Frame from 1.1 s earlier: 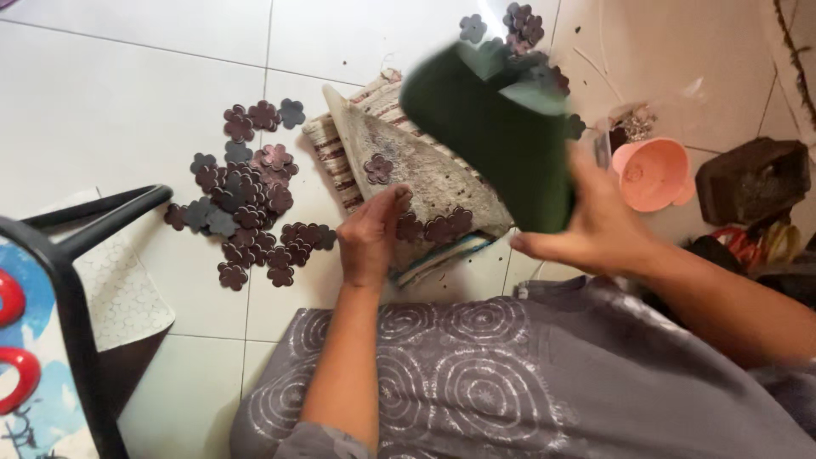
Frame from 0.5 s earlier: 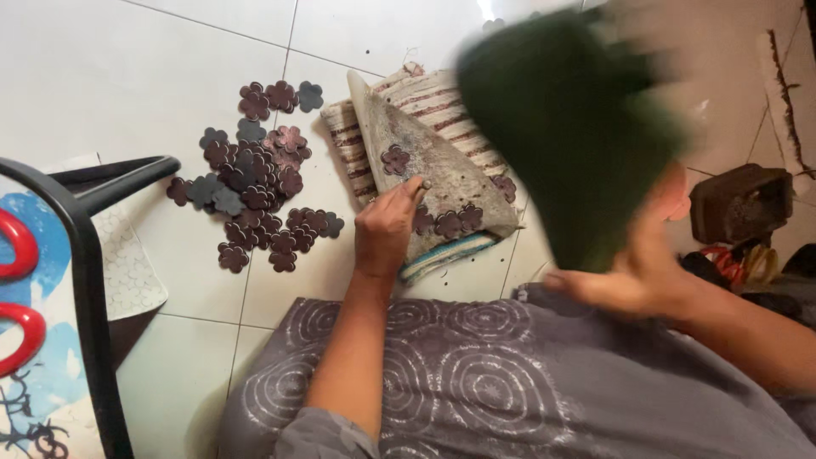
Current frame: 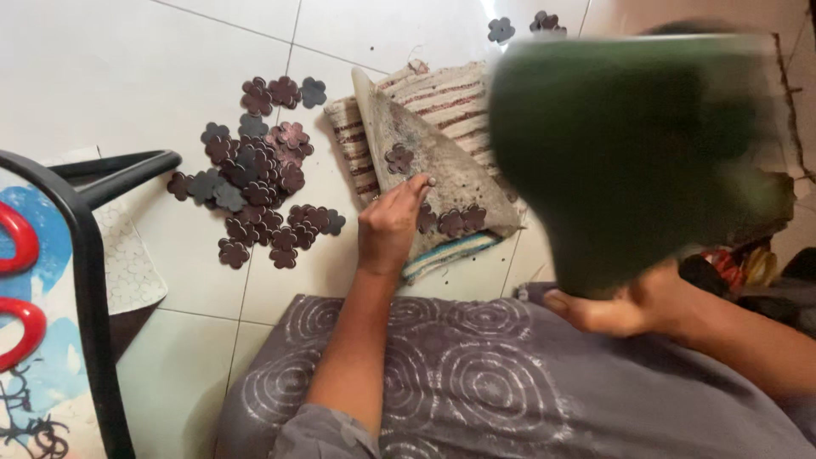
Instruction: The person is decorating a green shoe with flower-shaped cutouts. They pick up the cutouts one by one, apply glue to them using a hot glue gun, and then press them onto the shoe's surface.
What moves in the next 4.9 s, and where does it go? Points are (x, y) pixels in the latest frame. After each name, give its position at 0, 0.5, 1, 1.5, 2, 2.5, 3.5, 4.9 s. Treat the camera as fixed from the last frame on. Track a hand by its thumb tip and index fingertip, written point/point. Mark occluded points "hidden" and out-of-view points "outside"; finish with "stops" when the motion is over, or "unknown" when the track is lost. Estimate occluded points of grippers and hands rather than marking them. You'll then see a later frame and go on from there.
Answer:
green plastic shoe last: (612, 153) (502, 181) (482, 204) (499, 186) (496, 183) (495, 185) (549, 166) (505, 219)
small metal hole punch: (427, 184) (419, 186) (411, 184) (381, 218) (395, 229) (402, 231) (423, 221) (427, 214)
left hand: (427, 189)/(423, 177) (413, 191)/(418, 168) (409, 195)/(407, 185) (393, 220)/(391, 206) (409, 228)/(408, 223) (411, 230)/(410, 221) (414, 232)/(423, 210) (421, 223)/(425, 209)
right hand: (543, 294)/(540, 227) (530, 253)/(541, 160) (514, 267)/(515, 185) (520, 256)/(529, 174) (510, 256)/(529, 177) (508, 256)/(527, 179) (556, 285)/(571, 203) (533, 297)/(540, 206)

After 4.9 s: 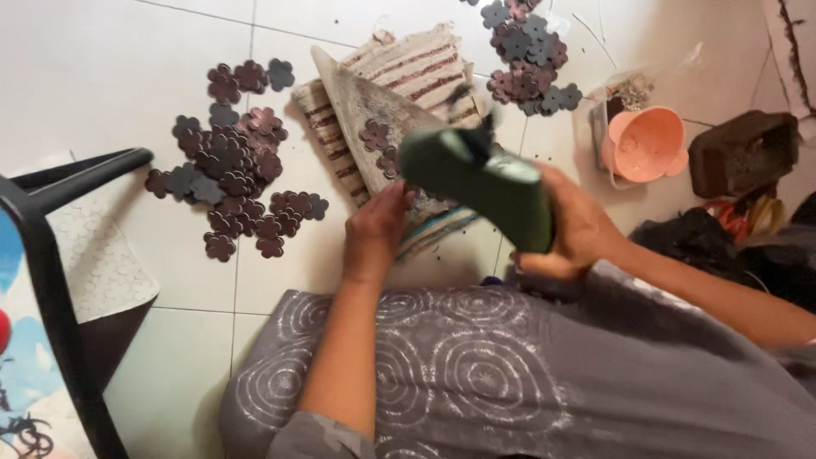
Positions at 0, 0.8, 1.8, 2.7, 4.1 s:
green plastic shoe last: (485, 185) (476, 214) (497, 168) (492, 177) (557, 191)
small metal hole punch: (408, 189) hidden (415, 197) (433, 195) (439, 182)
left hand: (403, 198)/(406, 184) (397, 194)/(396, 187) (429, 197)/(426, 188) (435, 199)/(435, 187) (434, 196)/(440, 187)
right hand: (519, 262)/(519, 168) (516, 271)/(506, 197) (517, 241)/(532, 161) (511, 246)/(526, 160) (552, 285)/(545, 216)

